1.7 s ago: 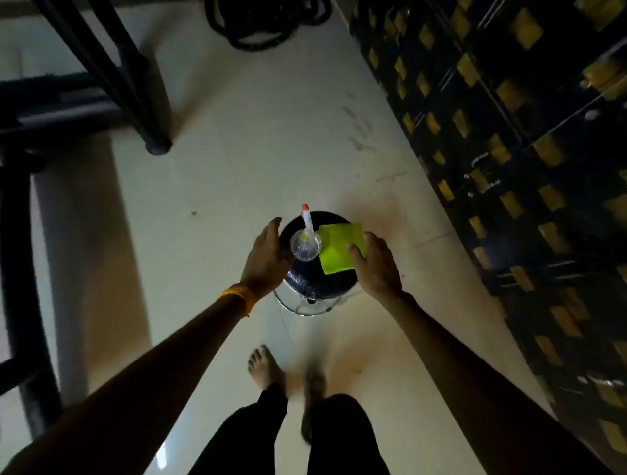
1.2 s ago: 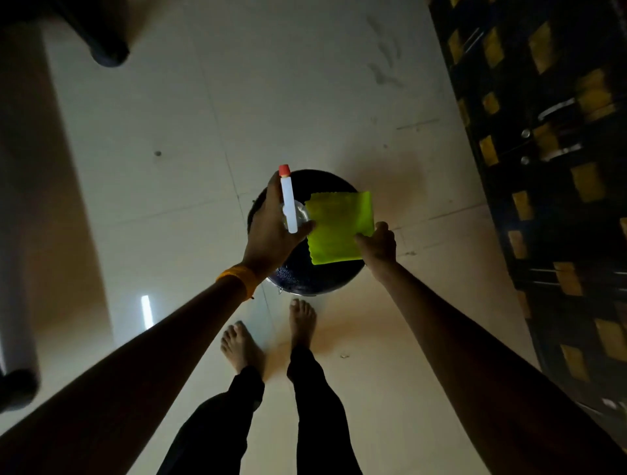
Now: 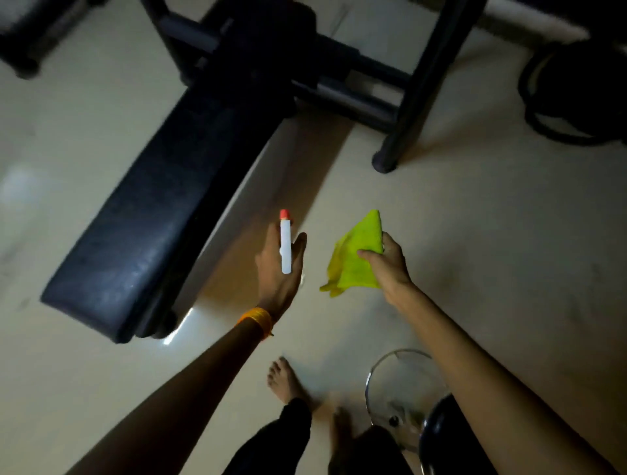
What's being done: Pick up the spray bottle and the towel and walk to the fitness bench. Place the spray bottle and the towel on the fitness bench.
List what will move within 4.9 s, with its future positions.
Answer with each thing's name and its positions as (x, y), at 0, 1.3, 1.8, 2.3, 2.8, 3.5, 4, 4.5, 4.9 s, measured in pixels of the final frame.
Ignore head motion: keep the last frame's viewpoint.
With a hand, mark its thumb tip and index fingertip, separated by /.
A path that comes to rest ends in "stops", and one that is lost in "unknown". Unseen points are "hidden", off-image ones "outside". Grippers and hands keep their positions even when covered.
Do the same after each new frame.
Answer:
clear spray bottle with white and red trigger: (286, 250) (169, 124) (168, 155) (182, 235) (198, 246) (210, 220) (215, 202) (199, 155) (175, 119)
lime green towel: (357, 257) (211, 118) (208, 110) (208, 110) (208, 110) (208, 110) (208, 110) (210, 119) (214, 125)
left hand: (304, 235)/(293, 227) (149, 101)/(152, 107) (131, 139)/(140, 142) (136, 232)/(156, 233) (152, 244)/(173, 245) (176, 208)/(190, 212) (181, 185)/(198, 195) (173, 133)/(180, 141) (156, 89)/(152, 100)
right hand: (357, 255)/(362, 241) (213, 103)/(210, 98) (169, 143)/(149, 134) (162, 219)/(134, 213) (163, 219)/(135, 213) (180, 194)/(152, 175) (192, 171)/(170, 149) (196, 120)/(186, 106) (213, 100)/(215, 96)

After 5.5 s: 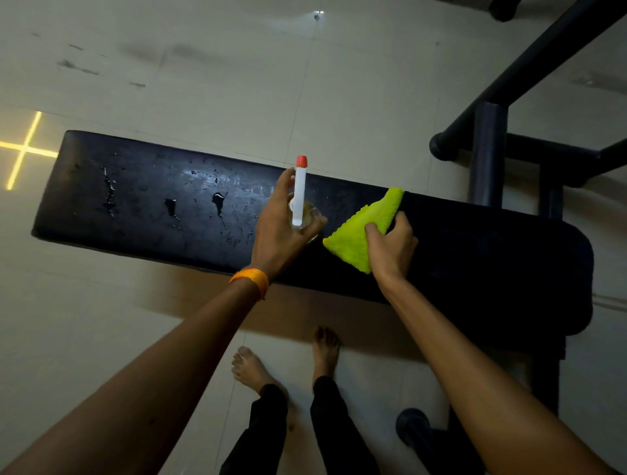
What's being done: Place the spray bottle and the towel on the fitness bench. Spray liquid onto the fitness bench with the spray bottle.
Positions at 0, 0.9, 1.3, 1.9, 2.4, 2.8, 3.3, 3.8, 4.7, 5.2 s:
clear spray bottle with white and red trigger: (301, 208) (307, 221) stops
lime green towel: (362, 233) (177, 288) (167, 245) (189, 196) (213, 207) (199, 202) (178, 210) (188, 220) (152, 189) (204, 191)
left hand: (322, 216)/(296, 172) (167, 281)/(167, 268) (125, 245)/(131, 232) (169, 108)/(173, 78) (85, 169)/(90, 147) (95, 181)/(94, 153) stops
right hand: (371, 226)/(380, 220) (169, 262)/(180, 249) (158, 240)/(166, 222) (213, 232)/(218, 211) (180, 185)/(198, 163) (176, 195)/(180, 169) (157, 207)/(163, 182) (173, 223)/(184, 198) (137, 164)/(150, 144) (186, 170)/(204, 153)

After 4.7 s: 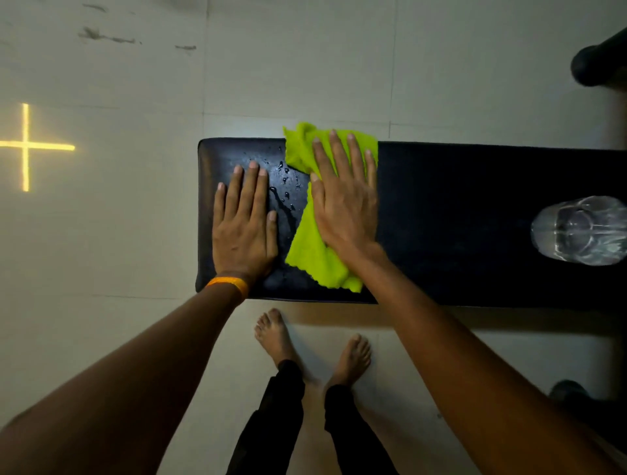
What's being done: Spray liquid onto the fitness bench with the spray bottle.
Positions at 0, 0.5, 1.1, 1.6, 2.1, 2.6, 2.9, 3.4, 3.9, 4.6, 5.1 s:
lime green towel: (331, 206) (402, 196) (338, 213) (334, 237) (328, 236) (310, 226) (259, 206) (247, 202) (234, 217) (304, 214) (302, 211)
left hand: (268, 210)/(257, 170) (269, 209)/(258, 169) (269, 209)/(258, 170) (269, 209)/(258, 171) (348, 221)/(337, 179) (327, 210)/(318, 167) (278, 182)/(258, 142) (261, 176)/(242, 139) (238, 188)/(215, 154) (320, 195)/(316, 152) (333, 189)/(328, 148)
right hand: (319, 176)/(324, 142) (388, 174)/(404, 143) (319, 194)/(323, 159) (380, 169)/(392, 136) (393, 174)/(396, 141) stops

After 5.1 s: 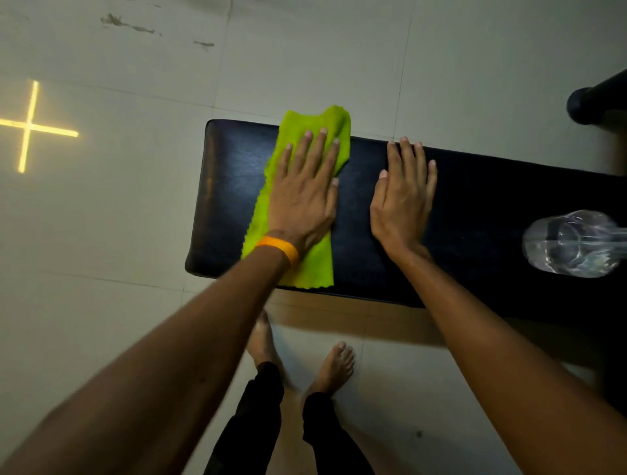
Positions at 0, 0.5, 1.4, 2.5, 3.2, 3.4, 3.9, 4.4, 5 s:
lime green towel: (302, 199) (312, 201) (341, 195) (386, 231) (463, 215) (460, 238) (461, 241) (488, 207) (465, 239)
left hand: (334, 180)/(333, 140) (338, 178)/(326, 137) (367, 174)/(359, 138) (346, 190)/(337, 154) (332, 182)/(328, 145) stops
right hand: (389, 172)/(397, 143) (420, 204)/(443, 170) (432, 209)/(446, 176) (462, 216)/(477, 186) (452, 197)/(475, 170) (440, 233)/(458, 203) (436, 251)/(452, 217) (484, 185)/(507, 160) (444, 252)/(459, 217)

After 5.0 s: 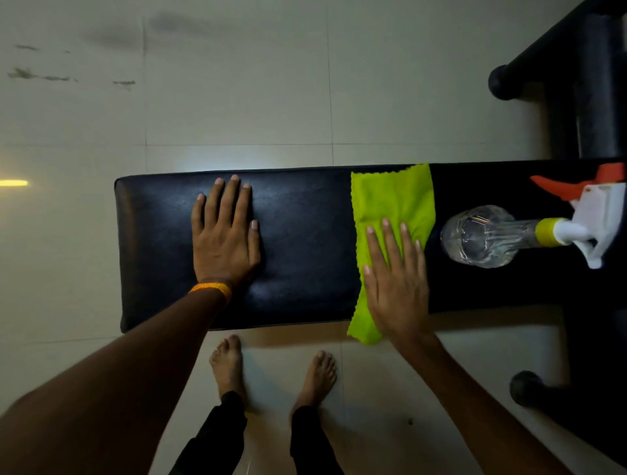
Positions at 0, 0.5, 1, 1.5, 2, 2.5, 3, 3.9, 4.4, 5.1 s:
clear spray bottle with white and red trigger: (527, 233) (527, 233) (527, 233) (527, 233) (527, 233) (527, 233) (527, 233) (507, 219) (546, 273) (470, 328)
lime green towel: (390, 247) (405, 221) (381, 229) (354, 230) (273, 216) (340, 235) (360, 238) (363, 246) (361, 248) (370, 224)
left hand: (252, 220)/(240, 182) (252, 220)/(241, 183) (251, 221)/(240, 182) (216, 237)/(198, 195) (197, 234)/(188, 196) (195, 234)/(189, 196) (288, 234)/(282, 203) (401, 239)/(383, 213) (412, 221)/(398, 195) (434, 233)/(424, 188)
right hand: (371, 264)/(378, 228) (385, 203)/(392, 170) (355, 221)/(372, 189) (325, 218)/(346, 184) (245, 211)/(242, 177) (320, 232)/(324, 199) (346, 229)/(359, 198) (523, 191)/(534, 189) (608, 238)/(600, 231) (498, 290)/(499, 303)

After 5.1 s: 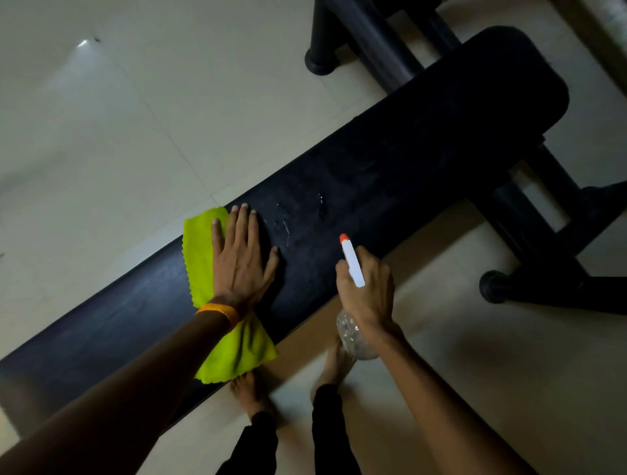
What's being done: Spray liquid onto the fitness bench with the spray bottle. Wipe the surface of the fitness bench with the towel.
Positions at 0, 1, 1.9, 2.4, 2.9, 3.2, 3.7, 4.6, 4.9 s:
clear spray bottle with white and red trigger: (357, 299) (457, 230) (486, 193) (496, 185) (335, 221) (159, 292) (82, 341) stops
lime green towel: (223, 296) (223, 296) (223, 296) (223, 296) (223, 296) (223, 296) (223, 296) (222, 285) (252, 260)
left hand: (275, 246)/(250, 215) (402, 173)/(376, 139) (470, 129)/(447, 93) (441, 149)/(415, 116) (248, 253)/(210, 228) (123, 349)/(79, 330) (88, 392)/(37, 380) (232, 349)/(221, 340) (290, 305)/(236, 288)
right hand: (345, 261)/(350, 272) (465, 188)/(458, 194) (495, 149)/(493, 156) (506, 146)/(496, 151) (308, 185)/(312, 182) (102, 270)/(115, 258) (47, 360)/(33, 307) (213, 266)/(220, 263) (234, 252)/(252, 229)

